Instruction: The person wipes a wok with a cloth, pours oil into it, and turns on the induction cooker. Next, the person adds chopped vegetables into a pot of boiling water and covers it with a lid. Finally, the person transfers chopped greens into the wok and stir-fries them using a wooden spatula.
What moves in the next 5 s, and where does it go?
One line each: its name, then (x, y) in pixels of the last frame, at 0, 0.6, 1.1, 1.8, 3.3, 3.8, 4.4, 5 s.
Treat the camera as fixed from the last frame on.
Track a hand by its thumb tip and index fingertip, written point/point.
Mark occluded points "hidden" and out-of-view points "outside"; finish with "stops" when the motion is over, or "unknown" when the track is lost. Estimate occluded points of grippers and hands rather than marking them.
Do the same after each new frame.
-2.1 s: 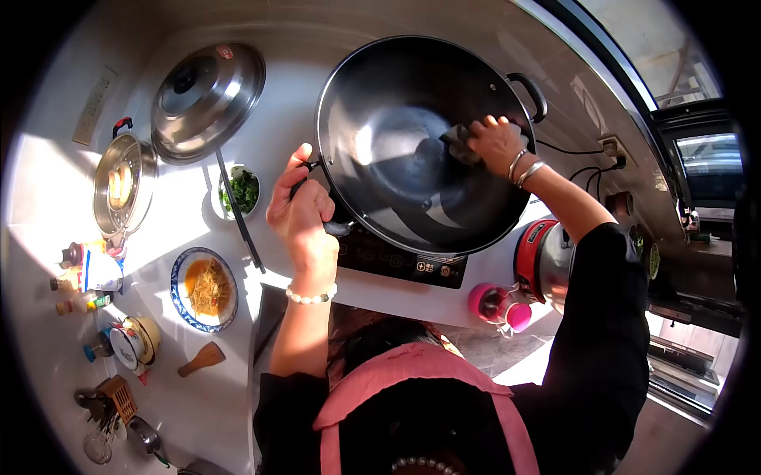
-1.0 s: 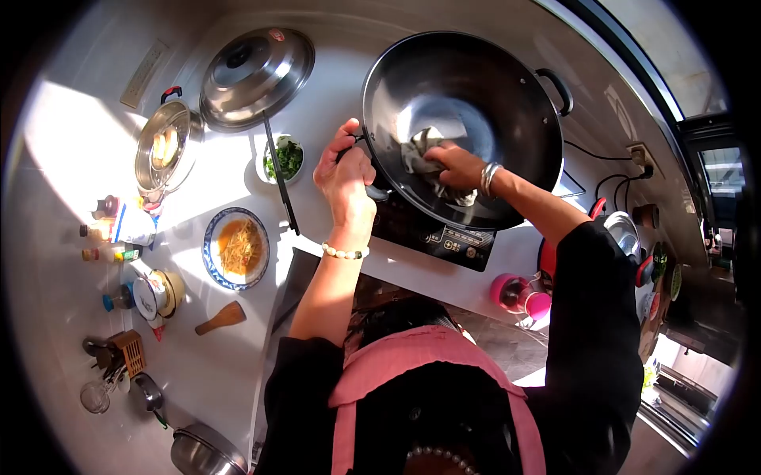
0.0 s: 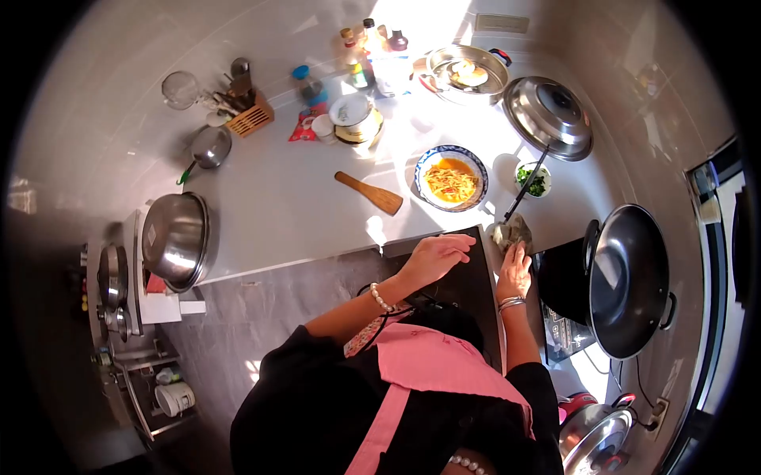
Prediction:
glass oil dispenser with pink lid and base: (543, 404) (543, 404) (543, 404) (543, 404) (545, 402) (609, 416) (651, 357) (680, 328)
left hand: (461, 255)/(471, 251) (310, 197)/(316, 189) (306, 188)/(312, 181) (491, 230)/(499, 226) (603, 209)/(607, 195) (602, 214)/(604, 207) (539, 281)/(546, 285) (518, 329)/(522, 333)
right hand: (510, 268)/(517, 245) (390, 139)/(386, 136) (421, 170)/(418, 168) (529, 425)/(531, 431) (535, 419)/(533, 412) (615, 444)/(608, 439) (679, 333)/(674, 337) (693, 310)/(700, 306)

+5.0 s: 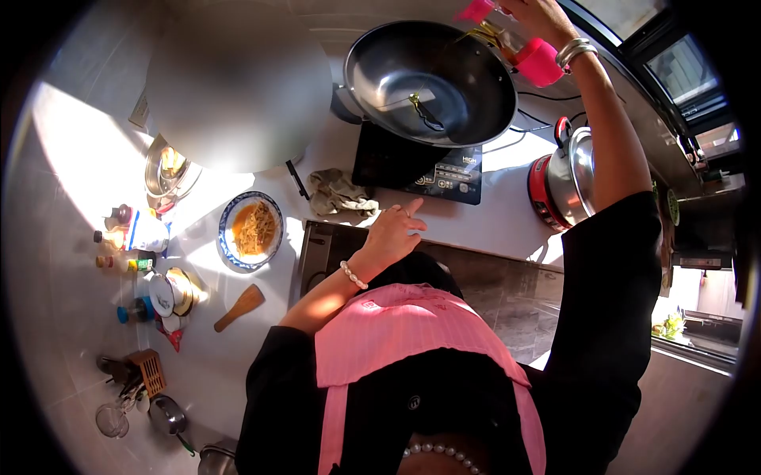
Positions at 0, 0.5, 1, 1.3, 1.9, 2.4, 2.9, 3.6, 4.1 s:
glass oil dispenser with pink lid and base: (514, 40) (532, 51) (513, 41) (486, 29) (516, 38) (495, 12) (530, 29) (491, 5) (547, 45)
left hand: (414, 236)/(421, 232) (395, 223)/(402, 215) (392, 230)/(397, 222) (387, 234)/(391, 226) (379, 230)/(387, 222) (374, 220)/(381, 212) (370, 214)/(378, 206) (320, 97)/(315, 88) (328, 97)/(323, 88)
right hand: (498, 16)/(500, 5) (512, 24)/(507, 9) (487, 11)/(480, 1) outside (483, 8)/outside outside outside outside (550, 10)/(554, 16)

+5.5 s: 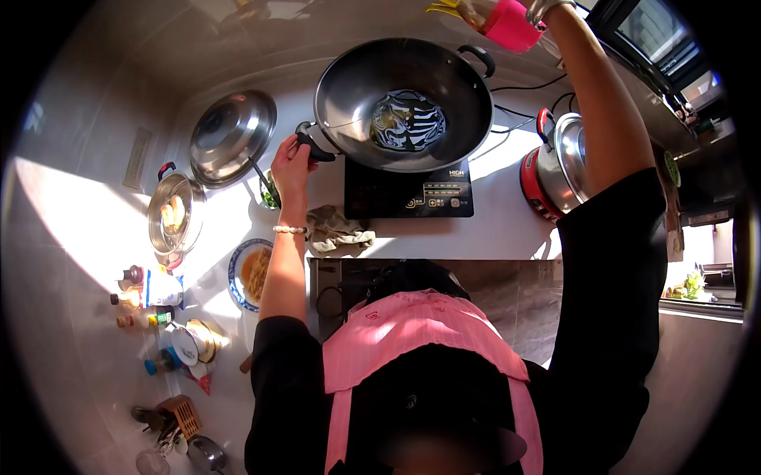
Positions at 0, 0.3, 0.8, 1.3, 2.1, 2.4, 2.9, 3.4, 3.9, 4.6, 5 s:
glass oil dispenser with pink lid and base: (493, 17) (502, 40) (501, 24) (505, 42) (539, 84) (569, 112) (551, 114) (463, 189) (236, 393) (232, 400) (232, 400)
wooden spatula: (247, 363) (247, 363) (247, 363) (247, 363) (247, 363) (247, 363) (247, 363) (247, 363) (247, 363) (254, 356) (281, 349)
left hand: (306, 145)/(301, 136) (306, 145)/(300, 135) (306, 145)/(301, 135) (304, 146)/(300, 136) (429, 241)/(441, 240) (443, 234)/(449, 236) (373, 233)/(380, 235) (375, 302)/(382, 296) (333, 415)/(333, 410) (305, 434)/(305, 430) (278, 406)/(272, 402)
right hand: outside outside/(472, 2) outside outside (620, 65)/(598, 76) (643, 103)/(621, 113) (625, 110)/(606, 117) (565, 187)/(540, 209) (240, 398)/(248, 400) (244, 384)/(232, 379) (271, 363)/(267, 363)

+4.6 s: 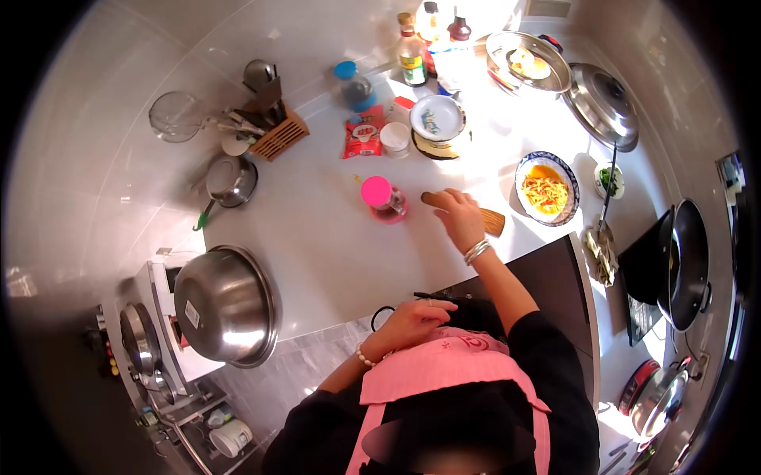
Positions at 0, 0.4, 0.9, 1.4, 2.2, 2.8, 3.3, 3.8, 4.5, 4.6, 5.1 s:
grey-green cloth: (602, 253) (602, 253) (602, 253) (594, 258) (579, 372) (609, 418) (575, 367) (525, 273) (465, 324) (471, 313) (432, 239)
wooden spatula: (464, 211) (468, 236) (494, 278) (534, 282) (588, 330) (580, 403) (546, 385) (453, 350) (451, 353) (453, 351) (415, 316)
left hand: (442, 324)/(445, 321) (449, 272)/(452, 263) (475, 285)/(477, 272) (503, 289)/(509, 276) (559, 352)/(556, 353) (561, 421)/(559, 425) (521, 410)/(515, 414) (436, 388)/(438, 392) (442, 387)/(442, 389) (433, 380)/(434, 374) (402, 352)/(398, 339)
right hand: (438, 213)/(439, 197) (468, 235)/(466, 230) (527, 280)/(529, 272) (599, 277)/(603, 272) (585, 380)/(584, 379) (597, 433)/(603, 436) (596, 354)/(584, 360) (518, 251)/(509, 256) (432, 351)/(439, 338) (441, 336)/(443, 318) (444, 254)/(452, 233)

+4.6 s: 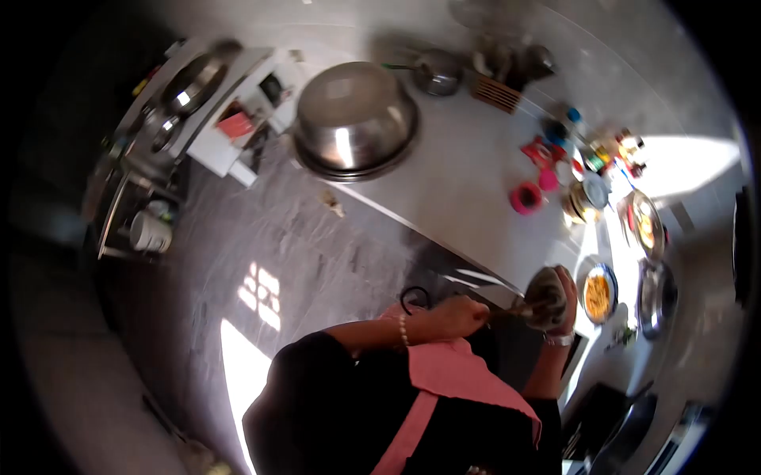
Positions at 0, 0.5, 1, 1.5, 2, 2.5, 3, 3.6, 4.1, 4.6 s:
grey-green cloth: (545, 297) (529, 245) stops
wooden spatula: (511, 313) (506, 267) (545, 288) (550, 294) (572, 337) (508, 468) outside stops
left hand: (484, 320)/(484, 319) (478, 280)/(481, 270) (518, 289)/(527, 273) (528, 290)/(532, 288) (552, 330)/(554, 333) (521, 432)/(518, 436) outside outside outside outside
right hand: (539, 284)/(549, 274) (545, 254)/(551, 251) (552, 285)/(545, 276) (558, 293)/(554, 285) (562, 337)/(560, 330) (506, 471)/(507, 467) outside outside outside outside

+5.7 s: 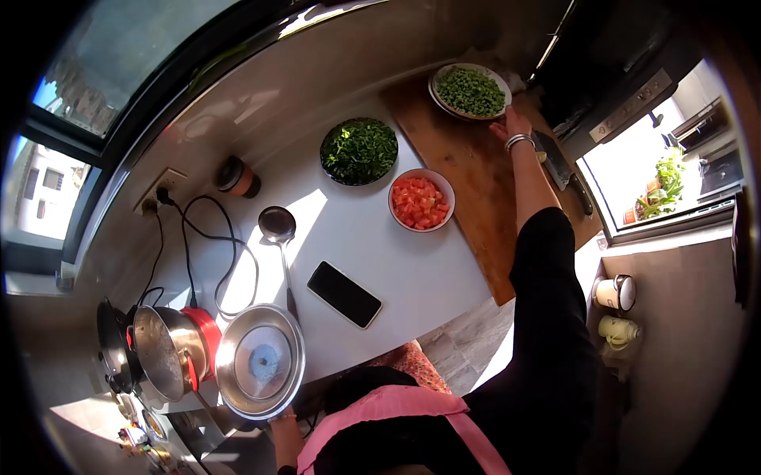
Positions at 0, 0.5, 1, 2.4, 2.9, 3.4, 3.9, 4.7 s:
steel pot lid with red and black knob: (260, 361) (264, 356) (266, 340) (170, 419) stops
white plate with red pattern: (471, 91) (473, 92) (470, 57) (124, 328) (133, 334) (134, 337) (129, 329) (125, 346)
chopped green beans: (470, 91) (472, 93) (468, 60) (152, 388) stops
left hand: (254, 367)/(258, 359) (258, 358)/(262, 351) (256, 356)/(261, 347) (160, 445)/(153, 438) (108, 366)/(105, 346) (106, 363)/(104, 350) (107, 363)/(104, 351) (105, 376)/(101, 365)
right hand: (504, 105)/(504, 113) (504, 105)/(503, 109) (521, 76)/(519, 78) (98, 343)/(96, 338) (101, 343)/(97, 336) (106, 359)/(98, 352) (130, 378)/(124, 376) (110, 351)/(104, 351)

